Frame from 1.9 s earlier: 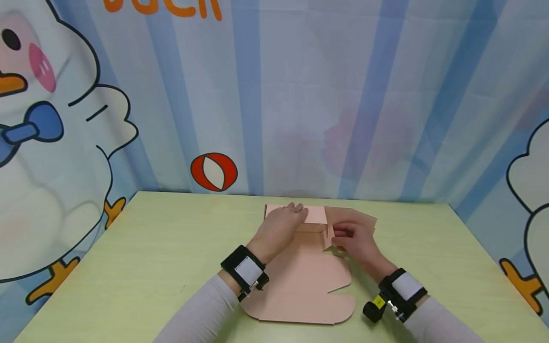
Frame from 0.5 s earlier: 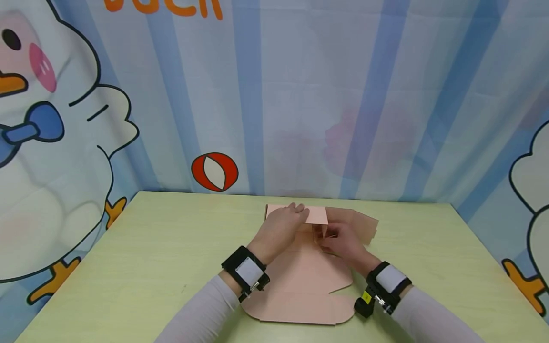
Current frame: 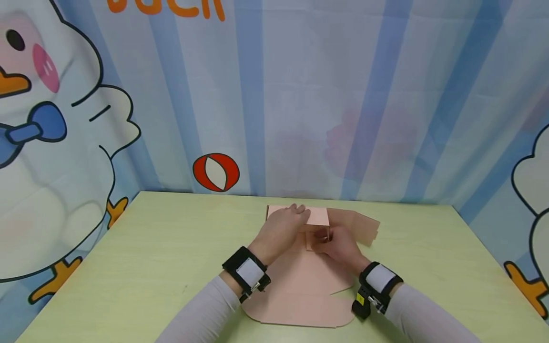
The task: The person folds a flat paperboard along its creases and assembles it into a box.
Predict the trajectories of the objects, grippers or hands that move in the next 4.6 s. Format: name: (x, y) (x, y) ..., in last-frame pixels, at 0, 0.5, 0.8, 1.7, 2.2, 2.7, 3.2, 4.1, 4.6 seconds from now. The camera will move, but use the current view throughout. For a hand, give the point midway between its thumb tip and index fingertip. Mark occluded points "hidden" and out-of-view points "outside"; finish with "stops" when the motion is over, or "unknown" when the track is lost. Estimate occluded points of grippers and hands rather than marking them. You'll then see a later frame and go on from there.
right hand: (309, 235) (309, 236) (311, 237) (331, 228) (342, 208) (351, 211) (358, 224) (352, 237) (342, 240)

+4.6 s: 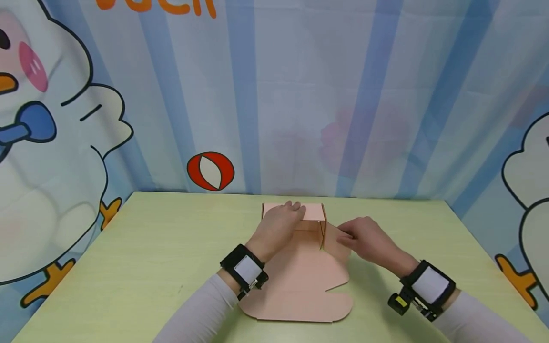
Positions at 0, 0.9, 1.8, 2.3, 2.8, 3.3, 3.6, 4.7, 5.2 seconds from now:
right hand: (337, 237) (324, 236) (319, 228) (312, 217) (311, 218) (314, 213) stops

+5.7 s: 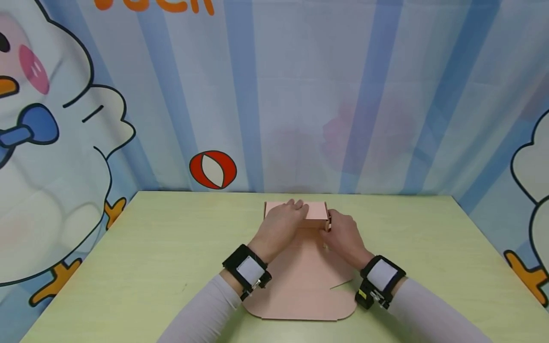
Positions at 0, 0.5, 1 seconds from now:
right hand: (320, 219) (320, 232) (329, 238)

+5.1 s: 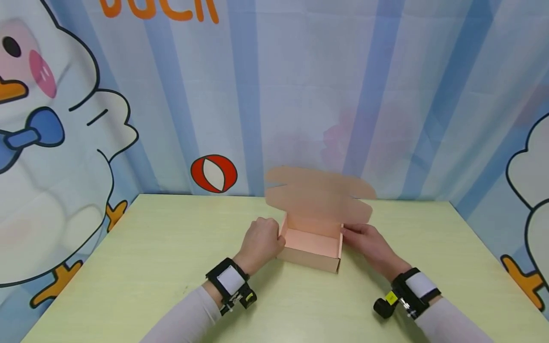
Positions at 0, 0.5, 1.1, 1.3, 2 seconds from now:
pink paperboard box: (315, 222) (313, 215) (313, 210) stops
left hand: (276, 236) (280, 230) (284, 227) (280, 222) (271, 181)
right hand: (334, 221) (333, 208) (333, 204) (337, 204) (350, 183)

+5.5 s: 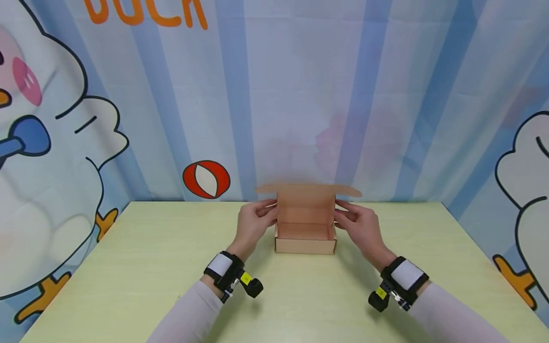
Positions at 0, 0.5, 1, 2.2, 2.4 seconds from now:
pink paperboard box: (305, 218) (305, 228) (305, 229) (305, 233) (305, 234)
left hand: (278, 201) (278, 212) (277, 218) (276, 227) (276, 228)
right hand: (329, 204) (329, 215) (330, 219) (330, 229) (330, 229)

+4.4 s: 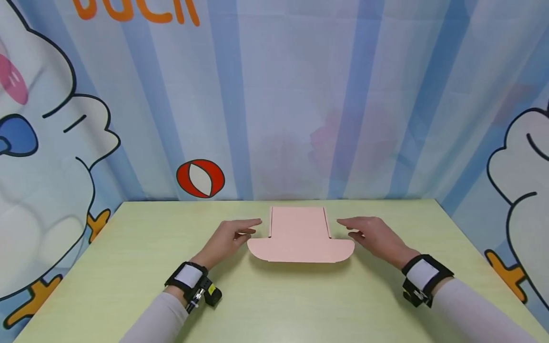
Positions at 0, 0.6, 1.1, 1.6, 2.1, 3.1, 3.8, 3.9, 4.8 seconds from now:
pink paperboard box: (299, 236) (299, 236) (297, 238) (297, 232) (295, 222) stops
left hand: (258, 225) (267, 219) (269, 223) (264, 224) (267, 220) (263, 220) (253, 191) (257, 189) (260, 192)
right hand: (339, 225) (325, 220) (323, 223) (323, 225) (322, 220) (323, 223) (333, 192) (331, 190) (329, 194)

